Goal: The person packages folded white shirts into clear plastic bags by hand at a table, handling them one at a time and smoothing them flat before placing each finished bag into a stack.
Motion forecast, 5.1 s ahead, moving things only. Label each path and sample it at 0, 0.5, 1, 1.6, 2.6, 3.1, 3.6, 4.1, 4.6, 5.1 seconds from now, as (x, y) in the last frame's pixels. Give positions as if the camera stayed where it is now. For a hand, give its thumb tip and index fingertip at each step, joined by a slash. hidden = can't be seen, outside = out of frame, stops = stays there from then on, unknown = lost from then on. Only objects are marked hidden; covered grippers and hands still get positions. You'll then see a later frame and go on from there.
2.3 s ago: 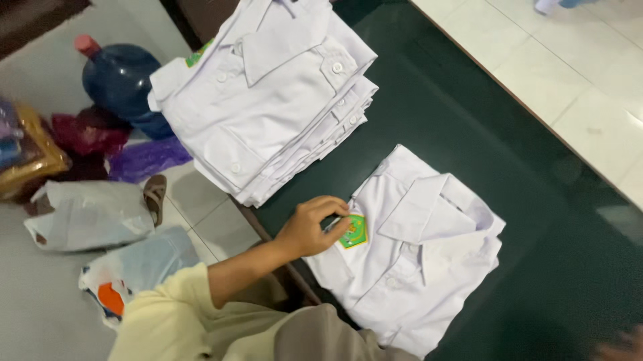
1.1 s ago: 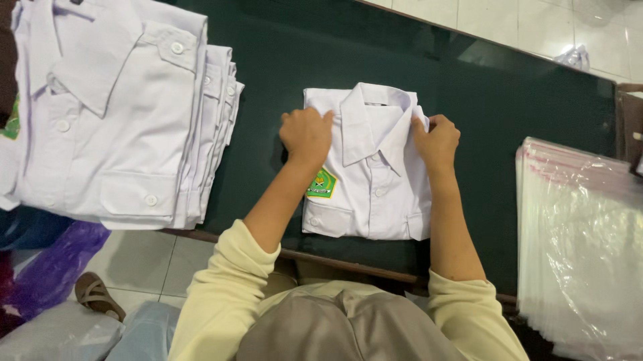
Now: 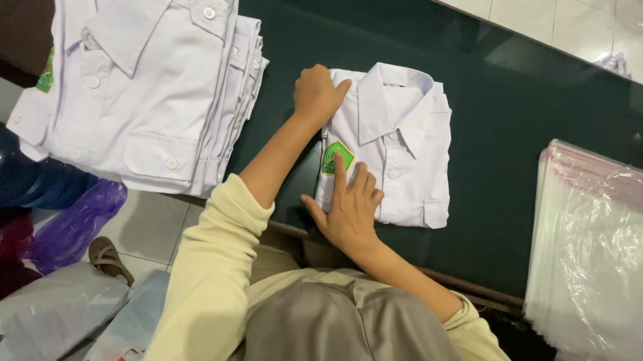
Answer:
left hand: (349, 88)/(328, 94) (329, 92)/(332, 84) (336, 86)/(342, 82) (334, 89)/(339, 77) (364, 148)/(356, 113) (361, 175)/(349, 137) (369, 195)/(369, 167) (380, 226)/(404, 212) (350, 193)/(357, 175) (339, 205)/(315, 204)
right hand: (304, 202)/(340, 161) (316, 192)/(338, 163) (338, 175)/(330, 162) (315, 194)/(304, 174) (380, 212)/(421, 179) (390, 200)/(427, 169) (396, 159)/(426, 137) (407, 98)/(415, 79) (451, 125)/(460, 127) (436, 199)/(447, 205)

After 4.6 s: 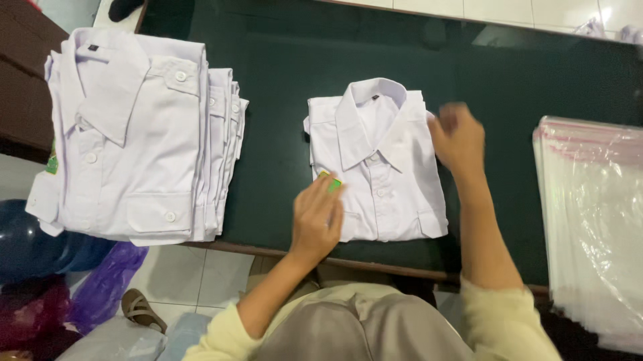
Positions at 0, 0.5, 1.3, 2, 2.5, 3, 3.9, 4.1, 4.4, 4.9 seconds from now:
folded white shirt with green badge: (376, 163) (373, 165) (381, 171) (380, 180) (382, 180) (384, 182) (386, 183) (385, 181) (374, 178) (373, 178)
left hand: (342, 211)/(346, 193) (336, 224)/(314, 227) (328, 226)/(321, 232) (331, 237)/(339, 194) (327, 235)/(335, 199) (328, 141)/(317, 150) (385, 183)/(376, 143) (385, 185)/(376, 141) (381, 185)/(371, 141) (383, 186)/(369, 137)
right hand: (430, 126)/(440, 125) (434, 199)/(446, 203) (451, 213)/(464, 212) (407, 225)/(427, 192) (326, 269)/(322, 229) (331, 272)/(320, 234) (338, 275)/(322, 248) (360, 284)/(354, 259) (378, 160)/(400, 121) (376, 177)/(412, 135)

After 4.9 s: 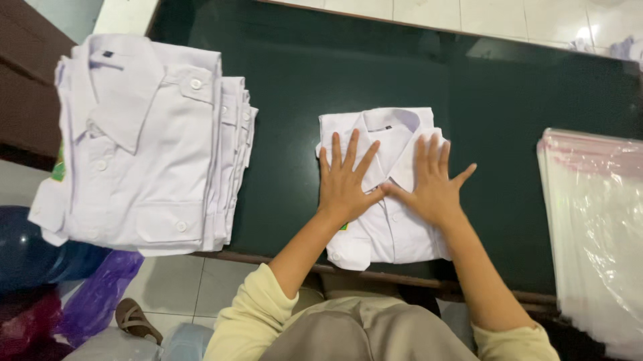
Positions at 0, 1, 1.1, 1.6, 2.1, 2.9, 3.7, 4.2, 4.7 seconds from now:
clear plastic bag: hidden hidden hidden hidden hidden hidden outside (492, 211) (349, 182)
left hand: (392, 195)/(379, 147) (386, 192)/(380, 150) (385, 194)/(379, 154) (387, 194)/(380, 153) (391, 195)/(383, 155) (389, 189)/(382, 149) (280, 209)/(279, 198) (297, 208)/(315, 188) (312, 217)/(315, 208)
right hand: (385, 186)/(420, 145) (378, 183)/(383, 153) (376, 182)/(384, 153) (386, 160)/(395, 148) (380, 128)/(390, 122) (409, 196)/(434, 169) (640, 262)/(637, 254) (424, 247)/(423, 244) (371, 268)/(377, 241)

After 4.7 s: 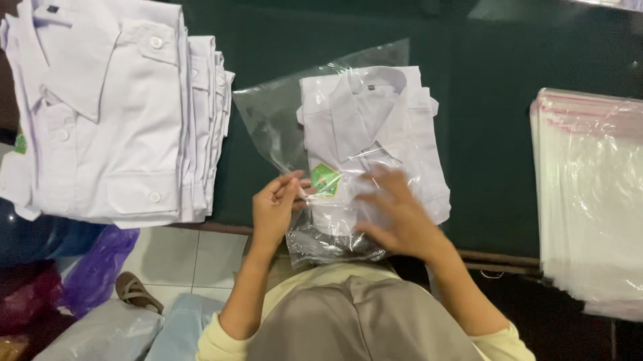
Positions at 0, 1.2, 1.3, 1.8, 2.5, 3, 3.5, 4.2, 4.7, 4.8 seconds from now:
folded white shirt with green badge: (372, 150) (372, 150) (372, 150) (373, 155) (439, 175) (454, 196) (466, 215) (458, 218) (451, 217) (445, 215)
clear plastic bag: (334, 148) (319, 140) (318, 141) (304, 136) (302, 103) (311, 111) stops
left hand: (296, 186)/(300, 177) (354, 239)/(362, 208) (352, 231)/(358, 205) (336, 207)/(338, 182) (358, 167)/(332, 138) (421, 200)/(398, 193) (453, 197)/(410, 181) (442, 196)/(420, 160) (437, 197)/(429, 161) (442, 193)/(425, 158)
right hand: (355, 235)/(362, 208) (434, 182)/(427, 154) (436, 183)/(435, 150) (437, 179)/(447, 182) (459, 148)/(506, 138) (473, 176)/(508, 176) (482, 203)/(510, 206) (478, 208)/(508, 210) (410, 242)/(478, 190) (395, 250)/(468, 189)

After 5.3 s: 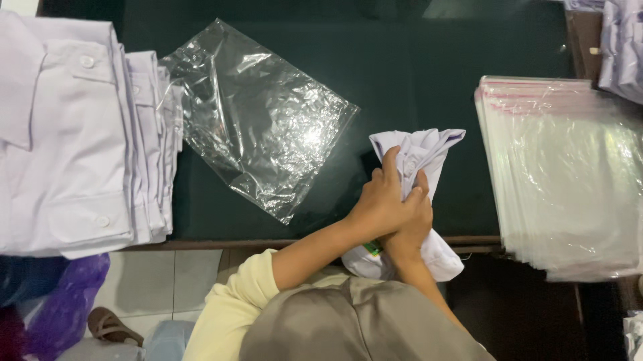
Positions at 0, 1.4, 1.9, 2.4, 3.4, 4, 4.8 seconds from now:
folded white shirt with green badge: (409, 204) (467, 233) (451, 243) (418, 253) (389, 218) (441, 204) (472, 185)
clear plastic bag: (257, 118) (299, 132) (293, 134) (293, 132) (314, 156) (434, 153) (493, 180)
left hand: (418, 195)/(394, 153) (324, 210)/(323, 198) (321, 213)/(340, 192) (317, 198)/(334, 179) (435, 247)/(458, 238) (444, 258)/(458, 221) (422, 281)/(428, 231)
right hand: (386, 201)/(419, 175) (427, 227)/(423, 216) (423, 232)/(419, 215) (404, 250)/(399, 229) (405, 221)/(401, 198) (408, 207)/(413, 185) (434, 197)/(454, 178)

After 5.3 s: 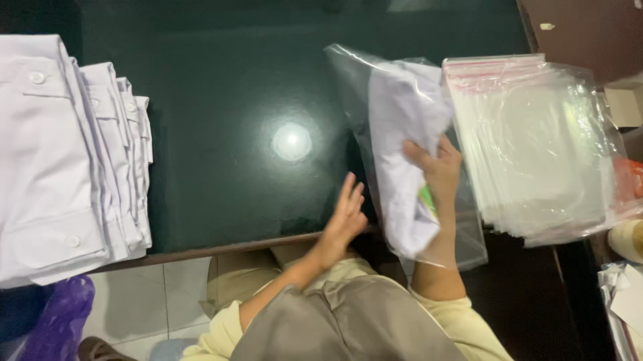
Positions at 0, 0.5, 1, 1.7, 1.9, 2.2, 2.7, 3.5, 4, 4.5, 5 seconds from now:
folded white shirt with green badge: (407, 155) (369, 159) (382, 162) (378, 162) (377, 163) (375, 150) (361, 136) (358, 103) (335, 110) (340, 188) (370, 51)
clear plastic bag: (410, 155) (374, 157) (382, 158) (379, 162) (378, 162) (377, 153) (363, 140) (363, 108) (339, 116) (350, 194) (376, 63)
left hand: (366, 222)/(351, 183) (374, 208)/(346, 179) (379, 220)/(340, 189) (367, 214)/(334, 189) (364, 217)/(329, 189) (361, 217)/(325, 182) (345, 213)/(307, 175) (386, 204)/(366, 145) (304, 190)/(292, 161) (276, 235)/(273, 205) unknown
right hand: (394, 151)/(415, 132) (382, 144)/(408, 113) (388, 155)/(398, 133) (343, 191)/(333, 160) (353, 231)/(356, 198) (347, 202)/(342, 173) (359, 210)/(358, 169) (390, 161)/(367, 148) (402, 173)/(426, 153) (452, 221)/(465, 221) (519, 78)/(510, 69)

